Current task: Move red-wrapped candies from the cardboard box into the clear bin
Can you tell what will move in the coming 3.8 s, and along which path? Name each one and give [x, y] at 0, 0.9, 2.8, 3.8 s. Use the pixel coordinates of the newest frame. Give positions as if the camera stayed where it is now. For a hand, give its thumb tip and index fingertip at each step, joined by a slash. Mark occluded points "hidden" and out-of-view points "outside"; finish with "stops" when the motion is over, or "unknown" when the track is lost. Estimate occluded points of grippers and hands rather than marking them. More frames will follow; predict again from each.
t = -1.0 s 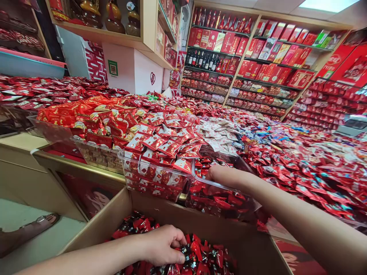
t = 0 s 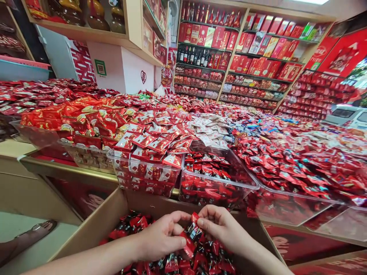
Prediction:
red and black wrapped candy: [193, 231] [201, 161] hidden hidden
left hand: [191, 241]/[195, 222] [186, 237]/[188, 236] outside/[176, 261] [190, 234]/[187, 235]
right hand: [199, 219]/[200, 224] [207, 165]/[209, 165] unknown

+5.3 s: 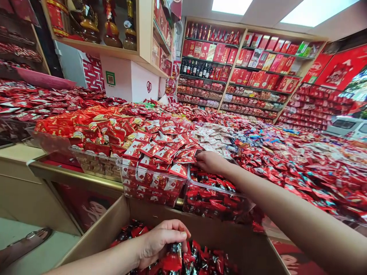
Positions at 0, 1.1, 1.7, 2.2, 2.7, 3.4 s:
red and black wrapped candy: [177, 252] [189, 244] [196, 243] [190, 238] [190, 247] [196, 235]
left hand: [187, 236]/[189, 238] [189, 248]/[190, 227] [195, 242]/[193, 218] [190, 231]/[189, 222] [191, 251]/[190, 232] [186, 227]/[189, 232]
right hand: [198, 164]/[199, 164] [213, 179]/[207, 179] [204, 251]/[203, 239] [199, 252]/[200, 252] [204, 255]/[195, 247] [219, 247]/[214, 246]

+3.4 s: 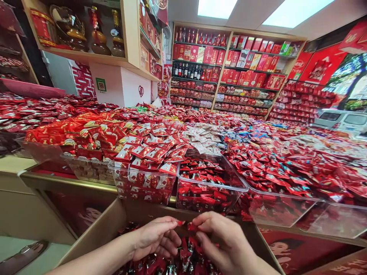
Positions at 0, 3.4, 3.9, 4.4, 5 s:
left hand: [177, 221]/[181, 227] [181, 256]/[184, 245] [179, 258]/[183, 246] [183, 246]/[183, 235] [182, 244]/[182, 233]

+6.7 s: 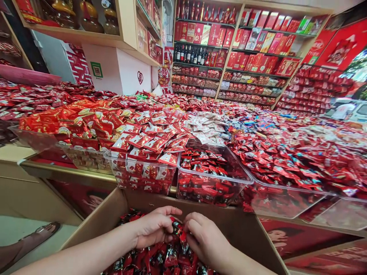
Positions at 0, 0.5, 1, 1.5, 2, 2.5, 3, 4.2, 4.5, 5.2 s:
red and black wrapped candy: [178, 228] [214, 185] [206, 165] hidden hidden hidden hidden hidden hidden hidden
left hand: [172, 233]/[182, 214] [174, 216]/[185, 218] [173, 225]/[184, 222] [171, 227]/[183, 223] [173, 228]/[183, 225] outside [163, 260]/[169, 245] [178, 215]/[181, 216] [180, 220]/[178, 211] [172, 202]/[178, 208]
right hand: [191, 236]/[187, 237] [229, 200]/[229, 202] [212, 170]/[212, 171] [208, 176]/[209, 173] [207, 177]/[208, 173] [204, 257]/[202, 252] unknown

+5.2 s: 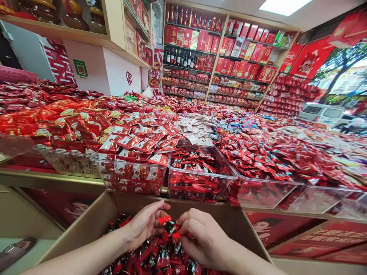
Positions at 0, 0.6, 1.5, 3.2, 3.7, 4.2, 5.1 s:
red and black wrapped candy: [170, 227] [208, 158] hidden hidden hidden hidden hidden
left hand: [163, 202]/[169, 207] [166, 216]/[168, 215] [168, 223]/[171, 221] unknown
right hand: [186, 239]/[180, 239] [213, 165]/[213, 167] [209, 174]/[205, 168] [206, 166]/[207, 166] [170, 274]/outside [168, 271]/[170, 270] [209, 197]/[207, 203]

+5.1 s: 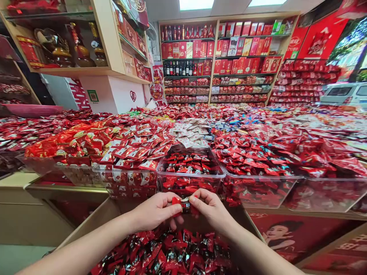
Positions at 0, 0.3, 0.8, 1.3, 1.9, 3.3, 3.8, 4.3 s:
red and black wrapped candy: [183, 203] [179, 200] [175, 211] [198, 147] hidden hidden hidden hidden
left hand: [183, 206]/[184, 211] [175, 200]/[179, 199] [170, 212]/[175, 211] [175, 225]/[180, 225] [171, 229]/[177, 231] [161, 263]/[172, 256] unknown
right hand: [191, 198]/[193, 205] [189, 203]/[187, 204] [185, 218]/[180, 215] [202, 151]/[203, 154] [199, 156]/[201, 157] [200, 155]/[202, 158] unknown

